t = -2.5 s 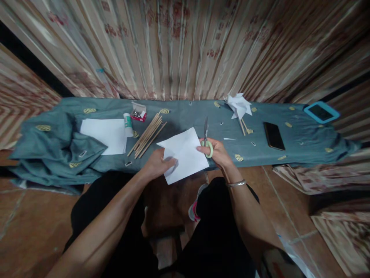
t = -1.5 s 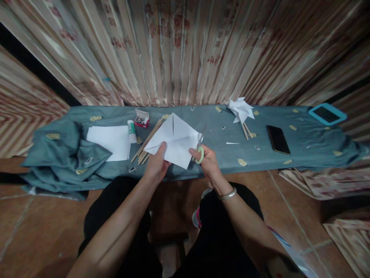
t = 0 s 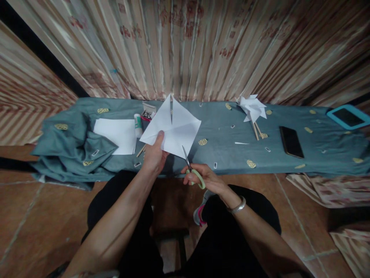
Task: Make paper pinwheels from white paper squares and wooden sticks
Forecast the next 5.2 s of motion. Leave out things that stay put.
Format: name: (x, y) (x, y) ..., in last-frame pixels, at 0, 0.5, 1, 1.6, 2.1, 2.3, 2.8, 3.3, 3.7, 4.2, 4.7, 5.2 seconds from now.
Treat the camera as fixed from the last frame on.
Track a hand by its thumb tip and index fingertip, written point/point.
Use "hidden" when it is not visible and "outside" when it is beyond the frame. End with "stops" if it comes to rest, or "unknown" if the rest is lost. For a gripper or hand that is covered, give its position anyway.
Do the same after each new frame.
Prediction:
white paper square with diagonal slits: (172, 128) (170, 129) (172, 130) (174, 132) (175, 133) (176, 134) (177, 134) (177, 135) (177, 135) (164, 130) (184, 152) (195, 145)
scissors with light green handles: (191, 169) (190, 168) (190, 166) (190, 165) (190, 165) (190, 165) (191, 164) (191, 165) (191, 164) (196, 170) (222, 145) (219, 145)
left hand: (164, 131)/(160, 125) (161, 131)/(159, 125) (163, 133)/(160, 126) (165, 135)/(163, 128) (166, 136)/(164, 130) (167, 136)/(165, 131) (168, 137)/(166, 132) (169, 137)/(166, 132) (168, 138)/(166, 132) (156, 134)/(153, 126) (177, 147)/(175, 141) (172, 137)/(183, 142)
right hand: (185, 177)/(181, 175) (183, 179)/(183, 175) (182, 177)/(182, 173) (181, 175)/(182, 172) (181, 175)/(182, 172) (181, 174)/(182, 171) (181, 173)/(181, 171) (180, 172)/(182, 171) (180, 171)/(182, 173) (194, 184)/(193, 182) (210, 156)/(213, 145) (206, 151)/(208, 146)

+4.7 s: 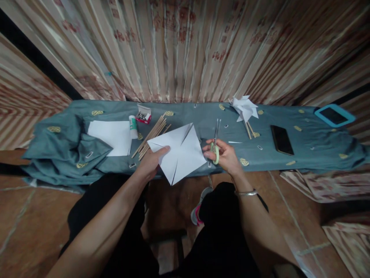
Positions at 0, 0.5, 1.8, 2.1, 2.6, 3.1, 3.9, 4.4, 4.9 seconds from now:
white paper square with diagonal slits: (178, 152) (189, 145) (163, 128) (164, 129) (165, 129) (163, 128) (167, 131) (169, 131) (172, 133)
scissors with light green handles: (215, 144) (212, 145) (182, 171) (182, 170) (182, 169) (181, 169) (182, 167) stops
left hand: (171, 147)/(169, 142) (166, 138)/(177, 143) (169, 140)/(164, 136) (171, 141)/(166, 137) (171, 141)/(166, 138) (170, 140)/(165, 137) (173, 143)/(168, 139) (174, 143)/(168, 140) (175, 146)/(170, 143)
right hand: (203, 155)/(206, 145) (199, 151)/(202, 146) (176, 178)/(174, 180) (176, 174)/(174, 178) (175, 174)/(175, 177) (173, 175)/(175, 177) (173, 173)/(174, 174) stops

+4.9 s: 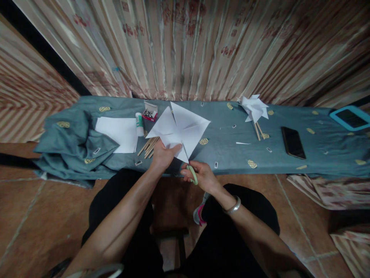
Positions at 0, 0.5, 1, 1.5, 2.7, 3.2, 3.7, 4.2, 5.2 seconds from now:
white paper square with diagonal slits: (179, 131) (181, 133) (180, 135) (180, 135) (194, 138) (192, 137) (192, 138) (191, 137) (189, 139)
scissors with light green handles: (190, 166) (191, 164) (191, 165) (191, 164) (234, 142) (231, 142) (230, 142) (223, 142) (224, 142)
left hand: (182, 145)/(177, 141) (183, 147)/(179, 144) (183, 148)/(179, 144) (184, 147)/(179, 143) (188, 151)/(183, 151) (191, 150)/(196, 143) (190, 152)/(192, 144) stops
right hand: (180, 171)/(182, 172) (181, 170)/(181, 170) (181, 170)/(181, 171) (180, 170)/(181, 171) (231, 147)/(236, 145) (229, 147)/(233, 146) (226, 147)/(232, 144) (225, 146)/(230, 140) (202, 137)/(204, 132)

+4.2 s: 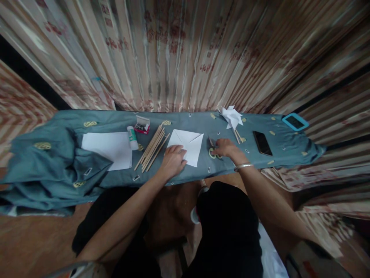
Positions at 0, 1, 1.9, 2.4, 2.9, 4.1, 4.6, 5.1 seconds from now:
green and white glue stick: (132, 135) (132, 135) (126, 132) (189, 153) (191, 146) (200, 138) (194, 139) (191, 138)
white glue stick cap: (134, 146) (134, 146) (121, 144) (175, 153) (165, 145) (142, 143) stops
left hand: (185, 161)/(186, 153) (184, 160)/(185, 151) (126, 141)/(119, 134) (180, 156)/(178, 150) (170, 148)/(166, 141) (191, 162)/(191, 151) stops
right hand: (214, 152)/(218, 146) (195, 146)/(195, 141) (201, 146)/(200, 139) (190, 149)/(185, 148) (194, 143)/(192, 144) (197, 138)/(197, 141) (189, 140)/(191, 141) (186, 141)/(189, 141)

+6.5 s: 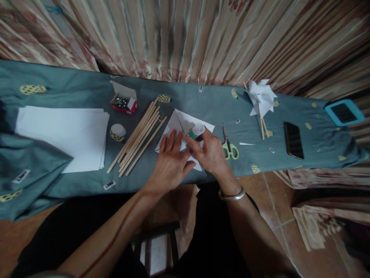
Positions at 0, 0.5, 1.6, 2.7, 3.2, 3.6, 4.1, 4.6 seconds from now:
green and white glue stick: (195, 132) (198, 134) (201, 131) (197, 130) (196, 132) (199, 133) (223, 126) (219, 128)
left hand: (192, 163)/(192, 148) (192, 163)/(192, 149) (192, 163)/(193, 148) (192, 163)/(191, 150) (192, 163)/(193, 149) (192, 163)/(193, 149) (191, 163)/(195, 148) (192, 161)/(194, 141)
right hand: (186, 138)/(190, 136) (190, 139)/(192, 138) (193, 136)/(196, 133) (188, 135)/(192, 134) (187, 138)/(191, 137) (190, 139)/(194, 138) (211, 129)/(212, 125) (220, 127)/(219, 129)

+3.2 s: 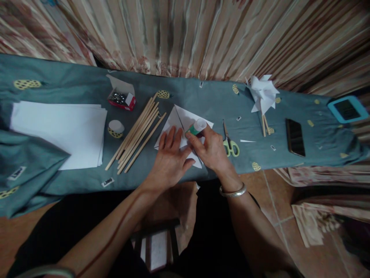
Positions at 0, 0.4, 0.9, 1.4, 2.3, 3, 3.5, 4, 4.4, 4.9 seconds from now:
green and white glue stick: (196, 128) (199, 129) (224, 122) (220, 124) (185, 146) (179, 148) (178, 149) (172, 151) (162, 153) (113, 130)
white glue stick cap: (116, 127) (116, 127) (116, 127) (116, 127) (142, 144) (151, 148) (150, 150) (147, 156) (135, 161) (96, 145)
left hand: (192, 160)/(193, 146) (192, 160)/(193, 146) (191, 160)/(195, 145) (191, 158)/(194, 138) (146, 149)/(145, 132) (154, 158)/(152, 140) (153, 161)/(152, 143) (156, 165)/(154, 146) (149, 162)/(147, 149) (107, 144)/(102, 137)
right hand: (187, 134)/(191, 134) (190, 136)/(194, 135) (211, 125)/(212, 121) (220, 123)/(219, 125) (186, 147)/(188, 144) (179, 148)/(180, 145) (176, 150)/(177, 145) (171, 153)/(172, 148) (163, 156)/(163, 147) (200, 142)/(196, 133)

